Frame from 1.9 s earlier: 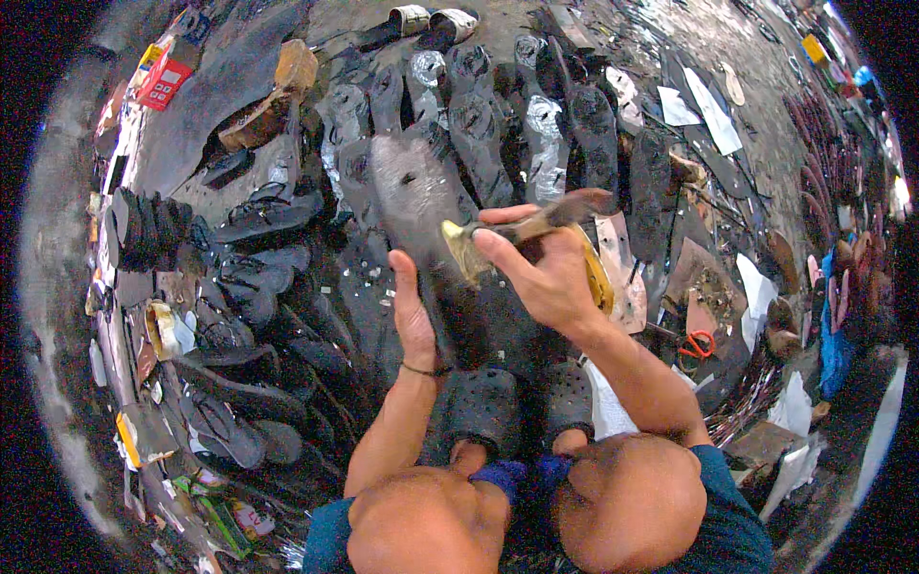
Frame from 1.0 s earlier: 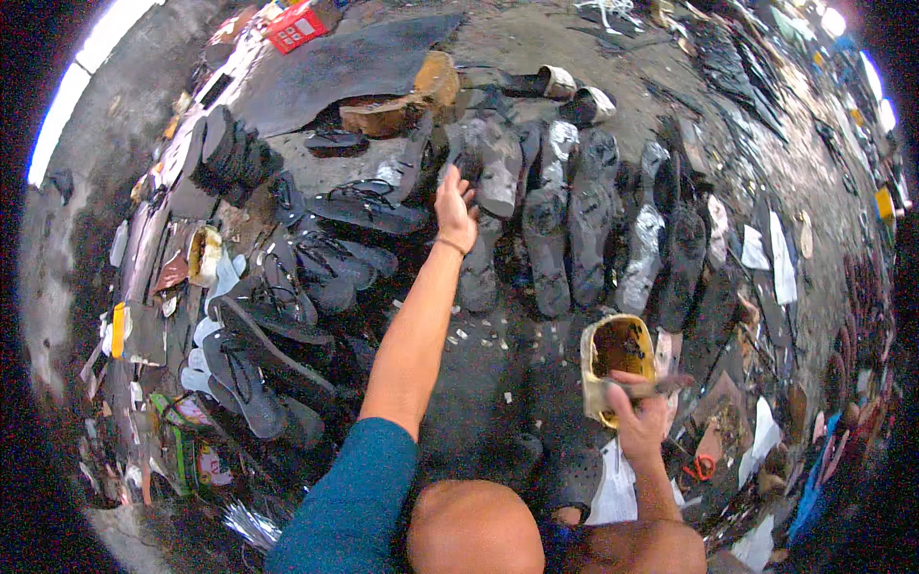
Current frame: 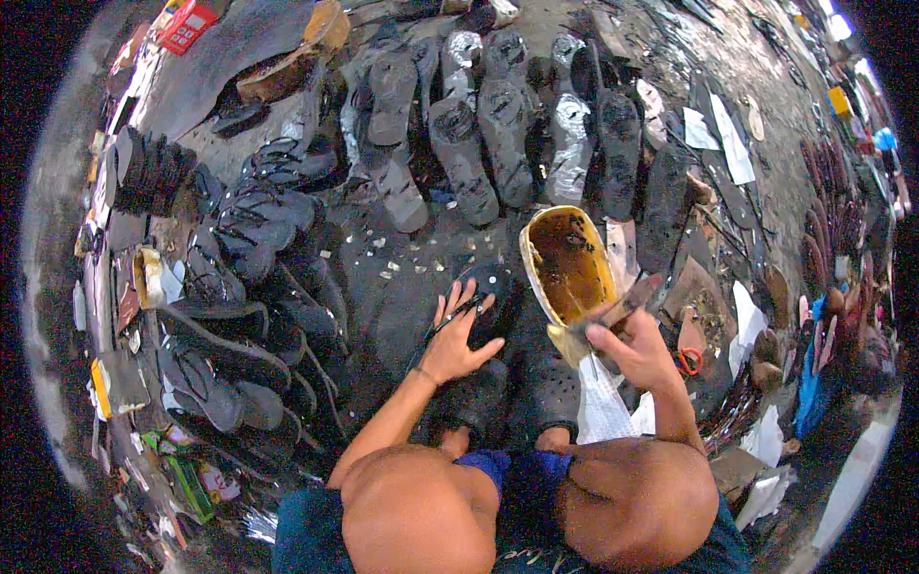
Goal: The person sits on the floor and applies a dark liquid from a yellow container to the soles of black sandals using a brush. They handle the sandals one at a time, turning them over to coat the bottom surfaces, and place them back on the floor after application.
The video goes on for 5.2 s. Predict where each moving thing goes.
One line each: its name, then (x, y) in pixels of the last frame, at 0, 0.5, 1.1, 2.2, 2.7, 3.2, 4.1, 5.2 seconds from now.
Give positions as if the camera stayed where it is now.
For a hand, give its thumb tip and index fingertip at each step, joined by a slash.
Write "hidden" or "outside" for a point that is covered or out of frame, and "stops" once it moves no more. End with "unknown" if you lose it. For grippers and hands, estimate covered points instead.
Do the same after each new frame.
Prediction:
wooden-handled brush: (606, 319) (531, 258) (568, 247) (575, 229) (606, 268) (601, 272) (591, 244) (586, 306)
black sandal: (471, 298) (467, 288) (460, 338) (436, 215) (470, 63) stops
black sandal: (224, 344) (224, 344) (224, 344) (224, 344) (224, 344) (224, 344) hidden (439, 313)
left hand: (506, 343)/(496, 295) (433, 257)/(467, 249) (410, 294)/(463, 298) (396, 212)/(463, 217) (411, 103)/(422, 111) (339, 147)/(322, 141) (269, 393)/(272, 360) (472, 361)/(444, 321)
right hand: (599, 337)/(600, 320) (507, 261)/(516, 240) (546, 254)/(535, 245) (532, 249)/(532, 240) (579, 273)/(584, 256) (590, 282)/(597, 267) (585, 257)/(596, 243) (574, 315)/(574, 303)

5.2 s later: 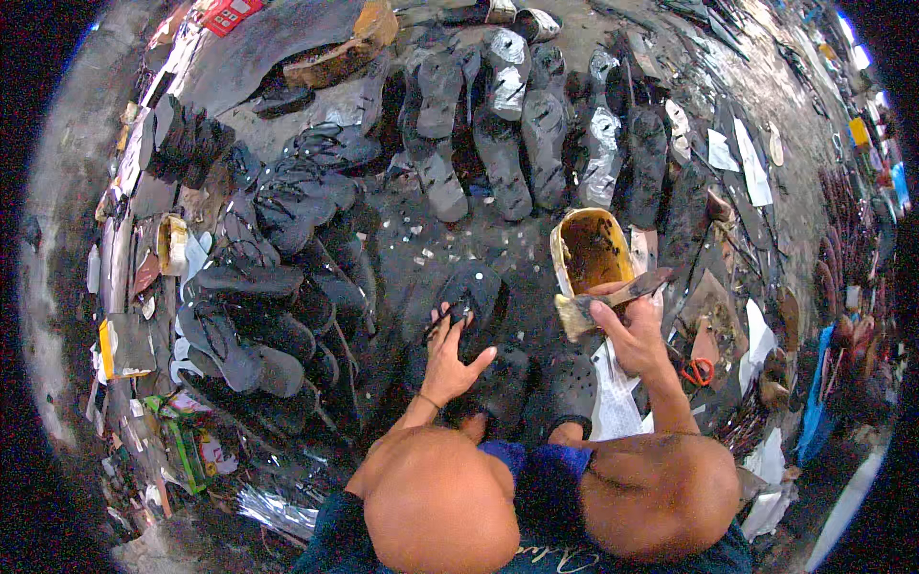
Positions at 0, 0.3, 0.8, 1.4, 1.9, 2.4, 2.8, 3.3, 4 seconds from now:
wooden-handled brush: (610, 300) (581, 265) (556, 246) (625, 232) (564, 232) (571, 230) (605, 238) (569, 289) (576, 250)
black sandal: (465, 304) (483, 266) (505, 299) (465, 325) (475, 204) (485, 204) (481, 204) (526, 201) (490, 197)
left hand: (494, 352)/(470, 311) (500, 284)/(495, 251) (468, 246)/(507, 243) (424, 305)/(480, 309) (436, 194)/(498, 201) (438, 192)/(500, 198) (438, 199)/(501, 206) (490, 232)/(504, 228) (465, 194)/(497, 189)
right hand: (599, 307)/(599, 297) (558, 276)/(566, 256) (540, 255)/(542, 239) (602, 231)/(591, 220) (545, 245)/(553, 232) (545, 249)/(546, 235) (574, 248)/(570, 244) (545, 292)/(538, 286) (560, 248)/(563, 233)

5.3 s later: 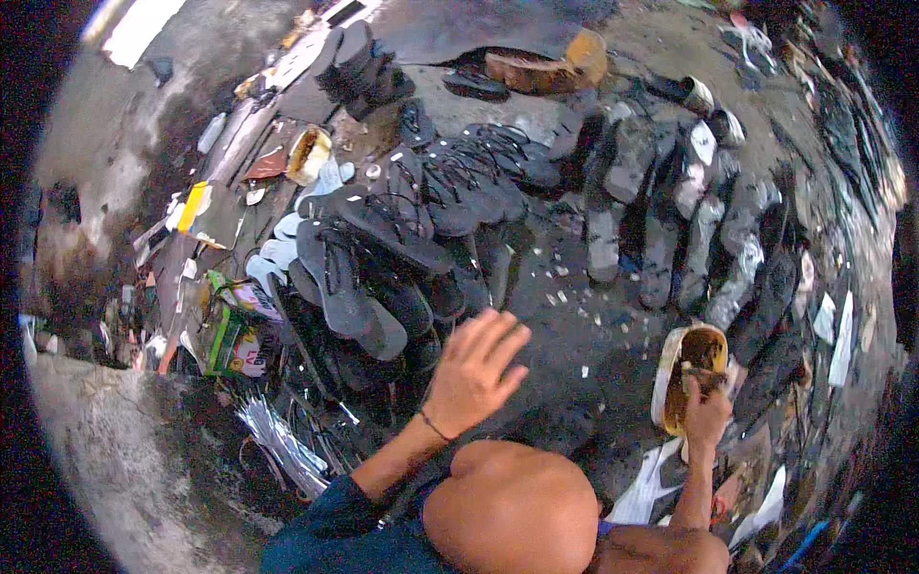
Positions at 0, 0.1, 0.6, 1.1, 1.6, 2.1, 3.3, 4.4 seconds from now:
wooden-handled brush: (702, 377) (754, 396) (703, 426) (693, 394) (674, 342) (665, 338) (706, 340) (704, 419)
black sandal: hidden hidden (585, 284) (587, 327) (607, 364) (560, 374) (632, 261) (569, 200)
left hand: (515, 372)/(515, 332) (441, 326)/(441, 282) (505, 376)/(550, 352) (601, 350)/(606, 312) (592, 305)/(612, 312) (560, 300)/(589, 317) (603, 264)/(629, 287) (449, 280)/(466, 230)
right hand: (705, 380)/(713, 377) (718, 396)/(729, 393) (687, 427)/(700, 424) (672, 397)/(682, 383) (654, 340)/(663, 326) (664, 340)/(650, 330) (674, 336)/(675, 331) (681, 421)/(711, 401)

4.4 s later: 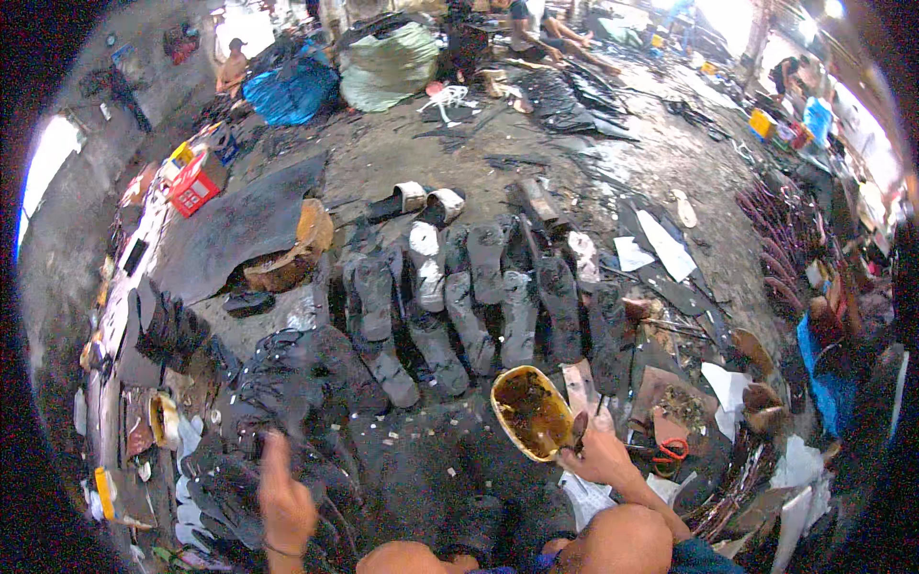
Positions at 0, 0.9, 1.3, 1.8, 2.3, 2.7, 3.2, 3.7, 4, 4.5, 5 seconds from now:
wooden-handled brush: (577, 433) (506, 410) (481, 423) (484, 430) (484, 411) (444, 437) (468, 424) (574, 390) (581, 393) (579, 456) (545, 422)
black sandal: hidden (445, 457) (447, 443) (444, 435) (416, 474) (412, 395) (430, 395) (406, 341) stops
black sandal: hidden hidden hidden hidden hidden hidden hidden hidden hidden (442, 477) (455, 424)
left hand: (294, 481)/(280, 441) (463, 472)/(459, 443) (418, 424)/(443, 416) (419, 436)/(439, 429) (403, 463)/(447, 465) (394, 407)/(430, 411) (406, 405)/(448, 404) (354, 421)/(334, 397) (248, 435)/(241, 418) (452, 536)/(443, 497) (486, 426)/(464, 401)
right hand: (557, 451)/(572, 417) (489, 424)/(493, 407) (467, 425)/(469, 410) (472, 430)/(470, 421) (472, 419)/(467, 410) (447, 431)/(447, 422) (456, 435)/(457, 423) (558, 400)/(562, 390) (564, 408)/(576, 394) (575, 470)/(585, 464) (526, 434)/(528, 422)

